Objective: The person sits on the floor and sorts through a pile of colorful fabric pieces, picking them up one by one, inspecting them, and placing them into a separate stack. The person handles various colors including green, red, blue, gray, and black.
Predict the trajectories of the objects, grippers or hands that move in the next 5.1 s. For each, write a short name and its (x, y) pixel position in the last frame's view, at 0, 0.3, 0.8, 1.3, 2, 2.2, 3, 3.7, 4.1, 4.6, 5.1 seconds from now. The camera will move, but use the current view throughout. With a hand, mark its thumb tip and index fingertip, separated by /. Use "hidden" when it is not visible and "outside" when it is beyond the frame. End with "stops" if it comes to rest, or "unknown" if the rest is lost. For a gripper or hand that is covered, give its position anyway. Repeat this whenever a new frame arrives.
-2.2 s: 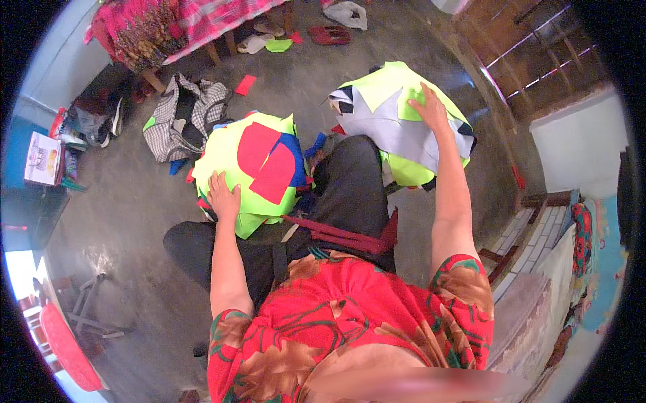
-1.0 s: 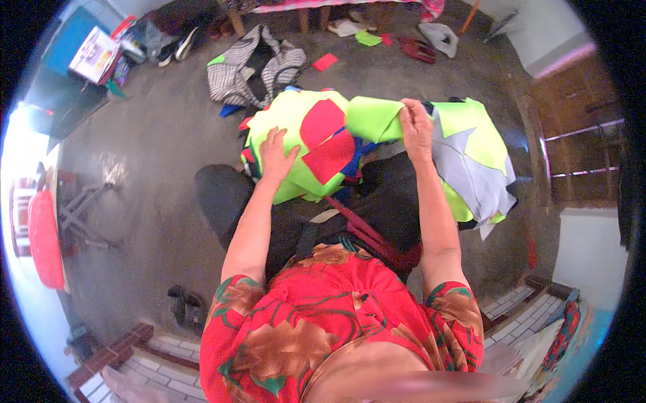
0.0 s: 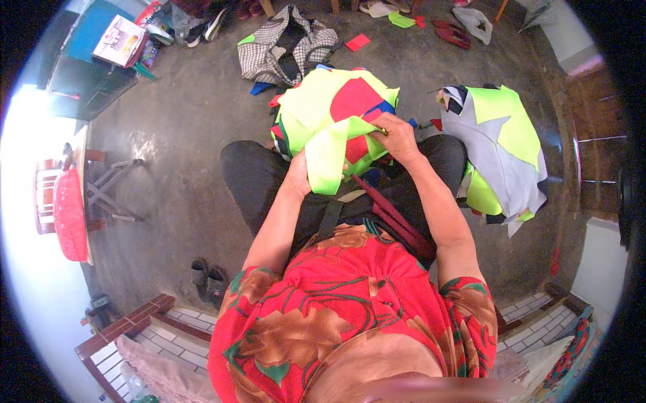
long neon green fabric strip: (331, 149) (342, 149) (375, 46) (339, 121) (340, 123) (343, 112) stops
tapered neon green fabric piece: (518, 136) (518, 136) (518, 136) (518, 136) (518, 136) (518, 136) (518, 136) (521, 135) (472, 114) (391, 130) (388, 120)
left hand: (314, 139)/(335, 140) (329, 146)/(337, 137) (370, 35)/(374, 16) (327, 150)/(328, 130) (314, 163)/(305, 153) (328, 155)/(327, 136) (328, 163)/(332, 144) (331, 161)/(335, 142) (332, 161)/(335, 143) (336, 152)/(333, 137) (375, 130)/(373, 117)
right hand: (374, 134)/(374, 126) (382, 126)/(379, 120) (394, 115)/(400, 99) (387, 116)/(393, 101) (383, 121)/(388, 107) (379, 122)/(382, 110) (502, 151)/(516, 136) (512, 147)/(515, 146) (481, 118)/(480, 114) (407, 120)/(402, 118) (416, 121)/(409, 116)

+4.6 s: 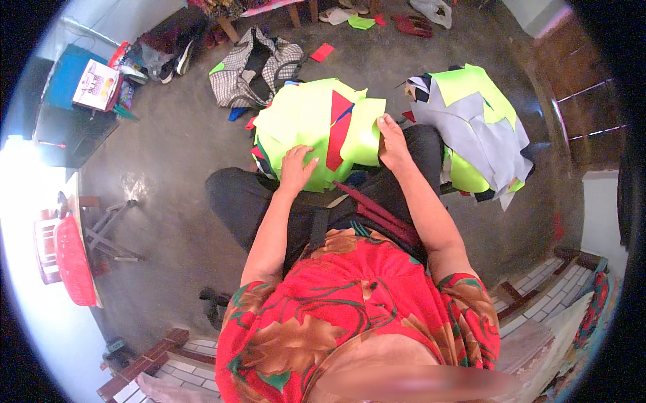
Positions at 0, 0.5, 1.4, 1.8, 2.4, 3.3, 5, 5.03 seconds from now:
tapered neon green fabric piece: (363, 131) (358, 123) (358, 102) (358, 101) (353, 102) stops
pointed neon green fabric piece: (455, 85) (455, 85) (455, 85) (455, 85) (455, 85) (455, 85) (425, 86) (419, 90)
left hand: (317, 162)/(311, 149) (348, 134)/(345, 122) (339, 120)/(327, 100) (350, 111)/(341, 108) (338, 103)/(336, 96) (300, 166)/(297, 158) (308, 159)/(307, 153) (311, 159)/(309, 152)
right hand: (378, 118)/(373, 118) (387, 118)/(380, 114) (386, 116)/(384, 113) (381, 120)/(380, 115) (378, 118)/(375, 116) (380, 119)/(379, 116) (442, 93)/(438, 88) (431, 97)/(428, 94)

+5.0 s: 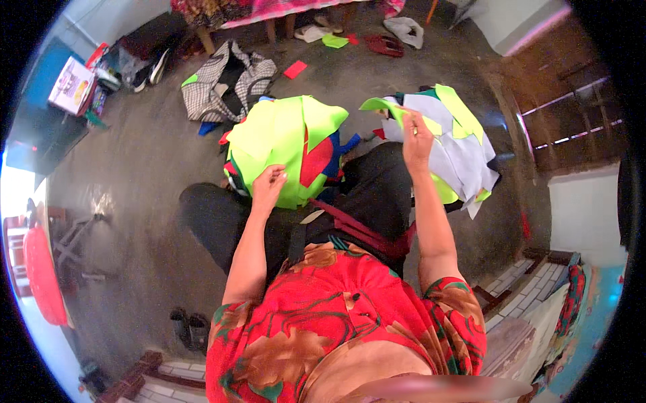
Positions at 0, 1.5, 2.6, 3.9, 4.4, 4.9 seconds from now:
pointed neon green fabric piece: (394, 110) (262, 123) (264, 132) hidden hidden hidden
left hand: (285, 176)/(283, 169) (245, 129)/(243, 123) (265, 182)/(257, 173) stops
right hand: (406, 117)/(402, 113) (327, 151)/(322, 159) (319, 156)/(315, 162) (459, 118)/(461, 119) (453, 117)/(457, 113) (457, 109)/(459, 113)

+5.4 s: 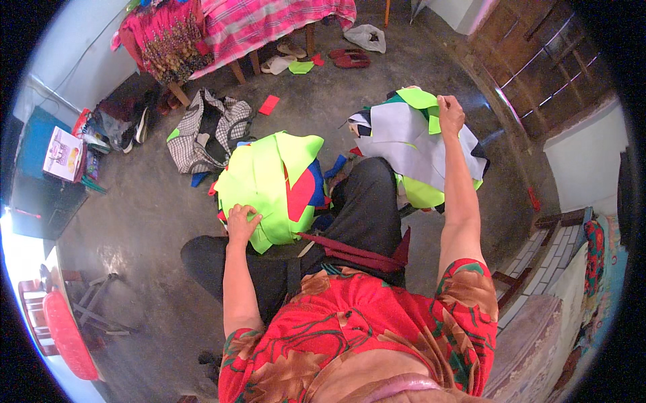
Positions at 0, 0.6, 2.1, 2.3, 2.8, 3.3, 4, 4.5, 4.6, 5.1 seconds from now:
notched neon green fabric piece: (426, 104) (391, 131) (330, 188) (326, 189) (286, 188) (240, 160) (255, 170) stops
left hand: (259, 218)/(253, 213) (256, 213)/(249, 209) (316, 186)/(301, 173) (307, 184)/(305, 183) (253, 172)/(262, 168) (234, 171)/(235, 167) (263, 190)/(266, 191) (267, 209)/(254, 197) stops
right hand: (440, 97)/(443, 100) (414, 101)/(405, 101) (324, 164)/(317, 170) (325, 161)/(318, 168) (330, 155)/(321, 159) (329, 155)/(323, 159) (329, 158)/(324, 160) (324, 158)/(319, 162) (324, 159)/(320, 163) (359, 155)/(357, 152)

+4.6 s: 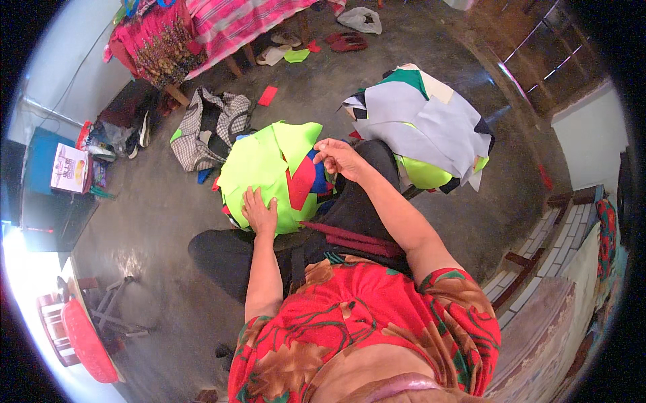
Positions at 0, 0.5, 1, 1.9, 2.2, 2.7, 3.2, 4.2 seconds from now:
jagged gray fabric piece: (426, 128) (426, 128) (420, 128) (351, 151) (341, 176) (323, 182) (272, 157) (279, 149)
left hand: (273, 201)/(258, 189) (273, 201)/(258, 189) (274, 201)/(258, 189) (275, 201)/(258, 189) (306, 188)/(290, 169) (294, 182)/(295, 176) (250, 141)/(244, 130) (282, 166)/(273, 168)
right hand: (322, 145)/(318, 150) (355, 139)/(354, 135) (414, 130)/(423, 119) (355, 138)/(348, 138) (334, 153)/(328, 160) (359, 153)/(349, 153) (352, 165)/(351, 159) (349, 167)/(349, 163)

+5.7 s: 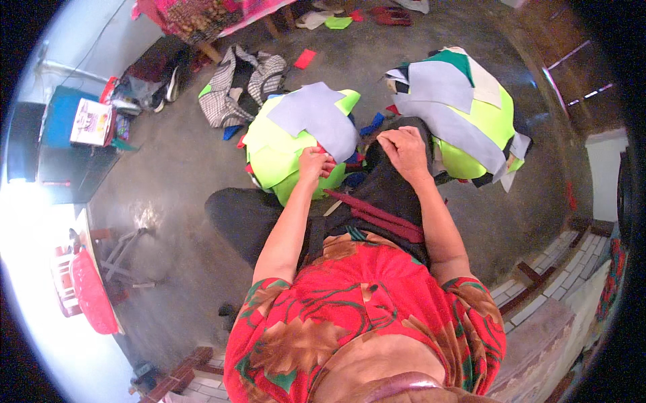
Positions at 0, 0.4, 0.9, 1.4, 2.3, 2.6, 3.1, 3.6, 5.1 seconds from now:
wide gray fabric piece: (440, 85) (440, 85) (440, 85) (436, 78) (362, 127) (353, 130) (342, 145) (309, 144) (306, 146)
left hand: (326, 154)/(320, 151) (324, 155)/(319, 152) (325, 155)/(319, 153) (323, 156)/(318, 153) (322, 154)/(321, 154) (315, 147)/(328, 156) (329, 150)/(326, 134) (295, 163)/(280, 147) (291, 169)/(284, 156)
right hand: (382, 141)/(383, 139) (387, 138)/(387, 135) (425, 108)/(432, 79) (429, 94)/(429, 80) (381, 113)/(366, 111) (376, 112)/(362, 112) (365, 118)/(353, 119) (357, 127)/(346, 124) (390, 122)/(381, 116)

